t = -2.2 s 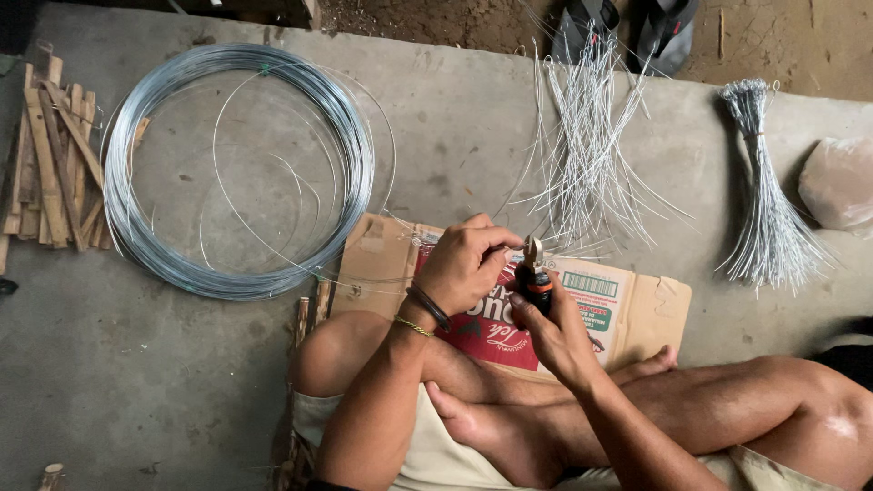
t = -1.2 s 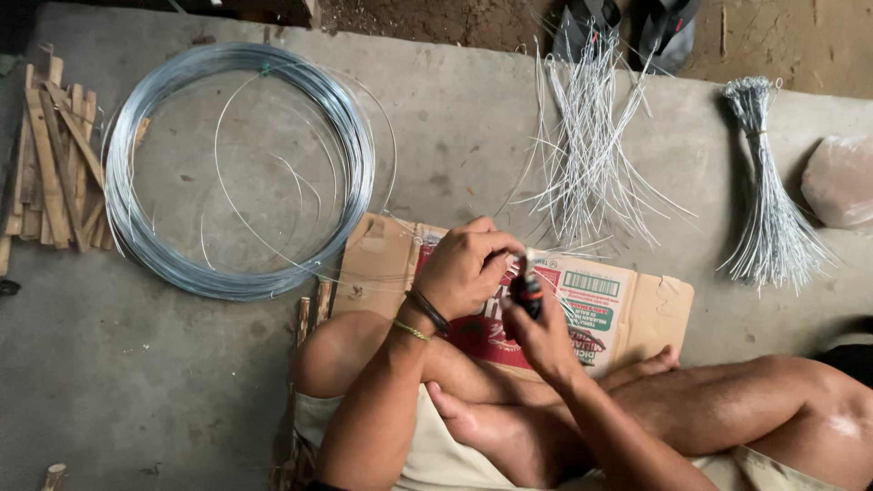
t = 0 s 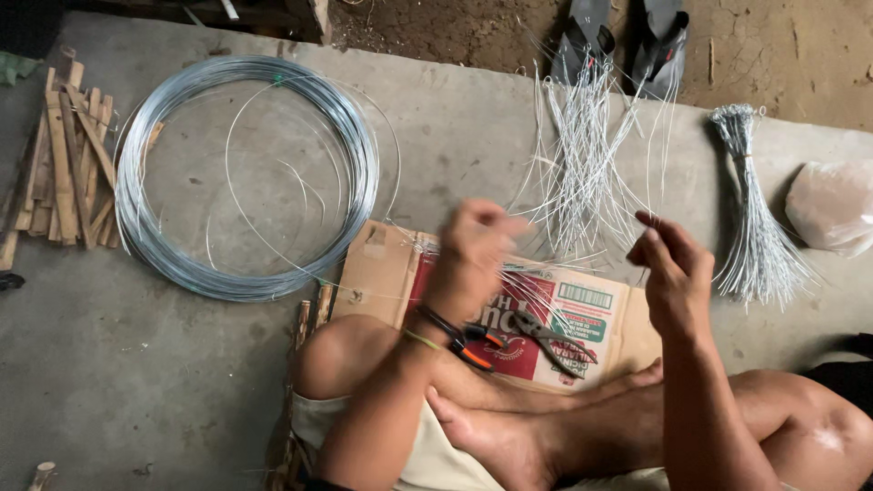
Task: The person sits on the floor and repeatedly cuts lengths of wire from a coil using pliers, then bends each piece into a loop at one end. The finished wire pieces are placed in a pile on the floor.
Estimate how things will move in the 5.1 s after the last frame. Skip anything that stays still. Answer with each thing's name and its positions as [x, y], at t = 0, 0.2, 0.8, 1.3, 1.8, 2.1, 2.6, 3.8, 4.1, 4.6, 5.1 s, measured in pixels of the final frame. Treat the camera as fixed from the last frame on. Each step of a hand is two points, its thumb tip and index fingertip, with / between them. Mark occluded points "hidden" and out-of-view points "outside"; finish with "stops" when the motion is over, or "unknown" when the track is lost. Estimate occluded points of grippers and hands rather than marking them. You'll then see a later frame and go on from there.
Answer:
long wire strand end: hidden hidden hidden [222, 183] [399, 287] [475, 289] [407, 320] [467, 385] [427, 417] [465, 331] [660, 337]
left hand: [506, 247]/[524, 224] [396, 206]/[395, 187] [407, 233]/[412, 229] [192, 204]/[150, 202] [355, 170]/[358, 173] [481, 273]/[485, 281] [396, 264]/[407, 269] [418, 434]/[405, 443] [413, 446]/[401, 451] [460, 350]/[448, 353] [618, 341]/[621, 324]
right hand: [650, 232]/[641, 216] [633, 214]/[649, 193] [479, 285]/[462, 251] [486, 295]/[476, 270] [487, 298]/[491, 283] [503, 318]/[500, 299] [534, 306]/[530, 298] [547, 291]/[541, 287] [638, 292]/[636, 284] [790, 281]/[788, 269] [702, 363]/[715, 351]

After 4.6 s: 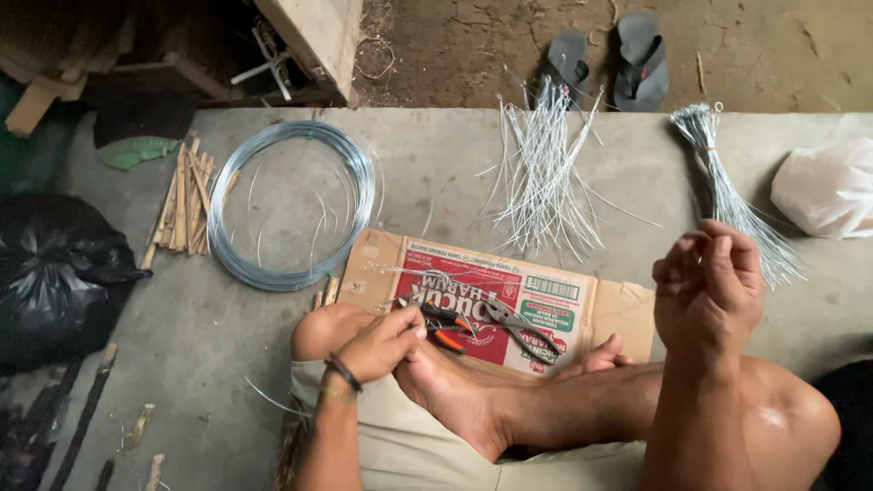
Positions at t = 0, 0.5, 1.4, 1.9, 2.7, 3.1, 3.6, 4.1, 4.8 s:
long wire strand end: [430, 316] [530, 287] [544, 297] [538, 295] [515, 284] [498, 255] [487, 249] [518, 258] [509, 274]
left hand: [423, 331]/[416, 335] [493, 292]/[501, 279] [524, 302]/[517, 264] [527, 309]/[524, 281] [506, 295]/[497, 286] [492, 262]/[484, 256] [475, 254]/[476, 254] [495, 280]/[505, 264] [519, 282]/[513, 274]
right hand: [719, 242]/[715, 230] [577, 311]/[573, 293] [573, 320]/[573, 299] [559, 319]/[553, 297] [527, 302]/[530, 284] [511, 275]/[509, 257] [500, 259]/[498, 242] [528, 264]/[529, 269] [525, 285]/[531, 282]

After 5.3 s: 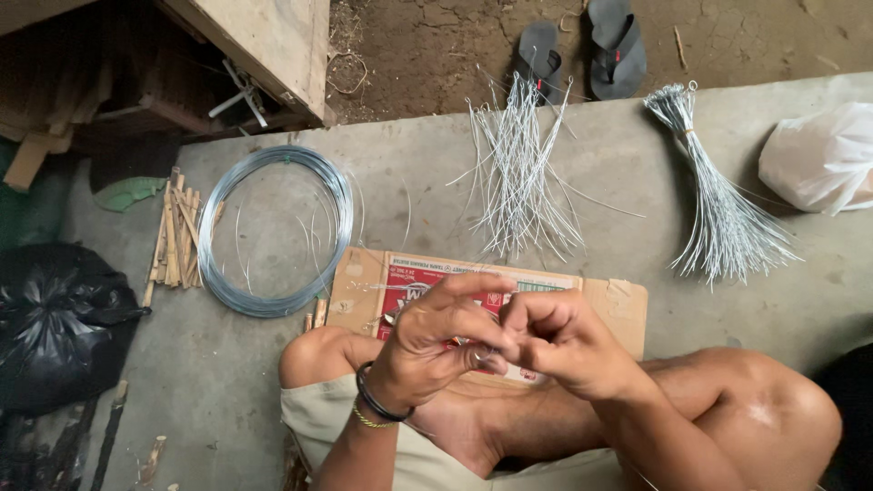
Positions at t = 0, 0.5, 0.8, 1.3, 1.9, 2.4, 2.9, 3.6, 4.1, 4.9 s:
grey pliers with dark handles: [494, 366] [494, 366] [494, 366] [494, 366] [494, 366] hidden hidden hidden [510, 339] [451, 342]
long wire strand end: [494, 352] [482, 342] [492, 339] [480, 334] [479, 329] [484, 343] [458, 321] [408, 303] [416, 296] [435, 315]
left hand: [496, 354]/[501, 340] [493, 352]/[479, 346] [488, 353]/[484, 345] [492, 341]/[480, 332] [479, 345]/[483, 316] [493, 353]/[478, 340] [462, 325]/[463, 310] [398, 303]/[398, 300] [402, 294]/[402, 294] [424, 305]/[416, 298]
right hand: [512, 346]/[518, 352] [505, 352]/[511, 347] [506, 347]/[511, 344] [499, 341]/[506, 343] [502, 330]/[505, 337] [498, 347]/[503, 350] [479, 325]/[475, 311] [496, 373]/[497, 351] [509, 350]/[512, 328] [479, 360]/[468, 337]

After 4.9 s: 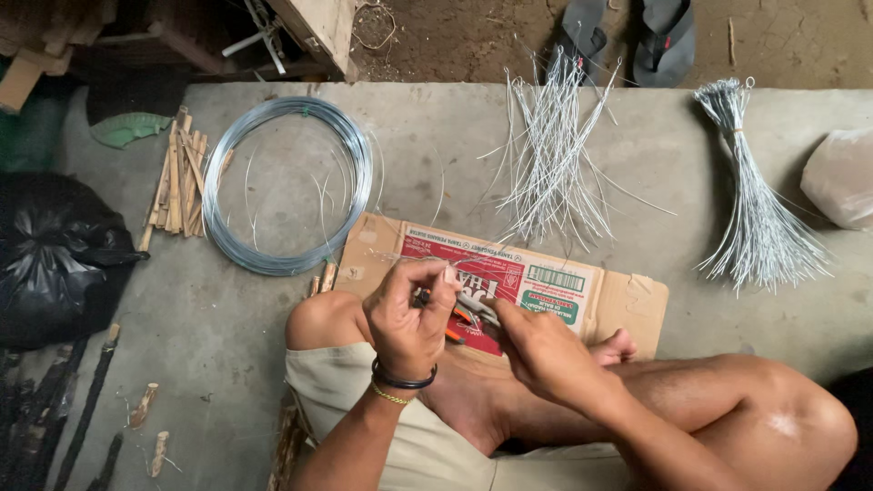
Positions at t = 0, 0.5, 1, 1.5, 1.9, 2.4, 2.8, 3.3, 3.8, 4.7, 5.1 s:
grey pliers with dark handles: [483, 311] [502, 312] [516, 322] [519, 320] [520, 324] [512, 317] [516, 316] [514, 311] [516, 312] [522, 320] [521, 318]
long wire strand end: [457, 284] [508, 313] [527, 330] [527, 323] [526, 318] [512, 316] [516, 315] [512, 308] [513, 309] [521, 320] [521, 325]
left hand: [451, 272]/[443, 264] [496, 321]/[485, 310] [509, 337]/[502, 330] [514, 334]/[502, 325] [514, 329]/[504, 319] [486, 310]/[498, 326] [499, 325]/[498, 324] [499, 320]/[491, 322] [505, 315]/[493, 320] [511, 331]/[511, 338] [501, 332]/[504, 345]
right hand: [495, 333]/[485, 309] [478, 322]/[488, 273] [482, 332]/[497, 285] [484, 324]/[498, 286] [489, 328]/[503, 301] [499, 311]/[502, 292] [493, 315]/[503, 289] [497, 316]/[500, 288] [500, 316]/[506, 297] [497, 319]/[509, 300] [486, 320]/[497, 280]

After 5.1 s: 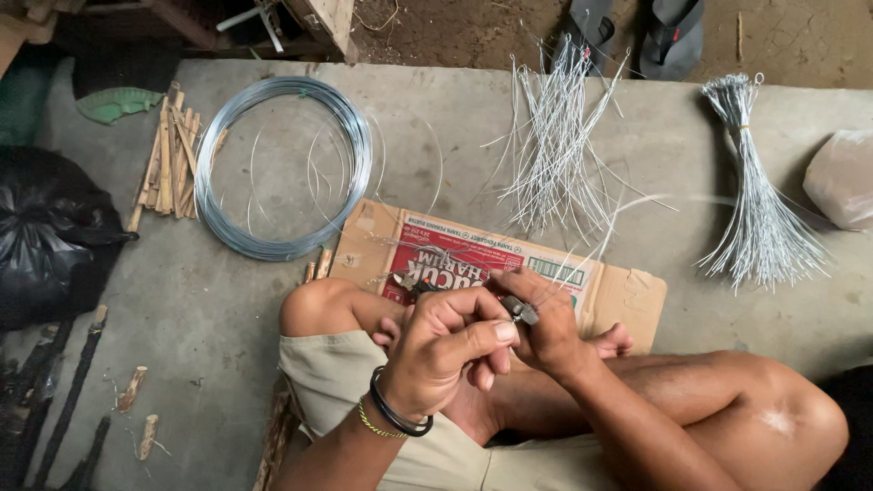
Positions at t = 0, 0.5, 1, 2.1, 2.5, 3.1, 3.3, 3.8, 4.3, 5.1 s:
grey pliers with dark handles: [521, 310] [523, 321] [525, 324] [514, 307] [523, 314] [519, 316] [521, 317] [512, 305] [504, 299] [518, 314]
long wire strand end: [522, 316] [529, 329] [527, 329] [510, 299] [520, 316] [518, 315] [519, 317] [507, 297] [496, 285] [518, 314]
left hand: [502, 324]/[505, 337] [507, 336]/[506, 351] [505, 337]/[505, 351] [488, 322]/[485, 318] [491, 317]/[511, 333] [505, 333]/[502, 335] [508, 333]/[501, 338] [500, 311]/[486, 319] [482, 298]/[473, 298] [492, 317]/[494, 327]
right hand: [485, 311]/[498, 270] [488, 322]/[499, 279] [493, 330]/[504, 296] [505, 310]/[501, 287] [502, 310]/[506, 288] [493, 305]/[500, 270] [496, 305]/[503, 277] [506, 308]/[502, 296] [492, 317]/[479, 279] [504, 307]/[500, 272]

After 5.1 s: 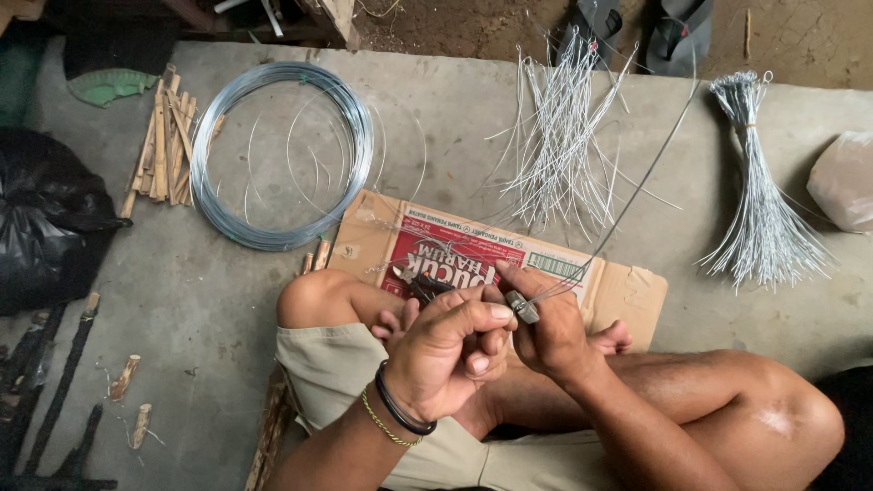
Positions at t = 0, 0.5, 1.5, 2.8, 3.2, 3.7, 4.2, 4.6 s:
grey pliers with dark handles: [522, 307] [514, 295] [496, 297] hidden [584, 298] stops
long wire strand end: [522, 307] [499, 284] [466, 264] [504, 284] [496, 283] [345, 283] [432, 311] [447, 285]
left hand: [498, 309]/[499, 319] [497, 298]/[490, 303] [456, 262]/[452, 264] [492, 281]/[496, 265] [468, 262]/[473, 261] [187, 258]/[194, 257] [402, 333]/[413, 314] [425, 302]/[424, 285]
right hand: [507, 300]/[506, 264] [510, 305]/[506, 280] [509, 320]/[504, 299] [519, 302]/[523, 299] [515, 300]/[504, 286] [485, 307]/[472, 295] [455, 335]/[451, 327] [472, 291]/[476, 260]

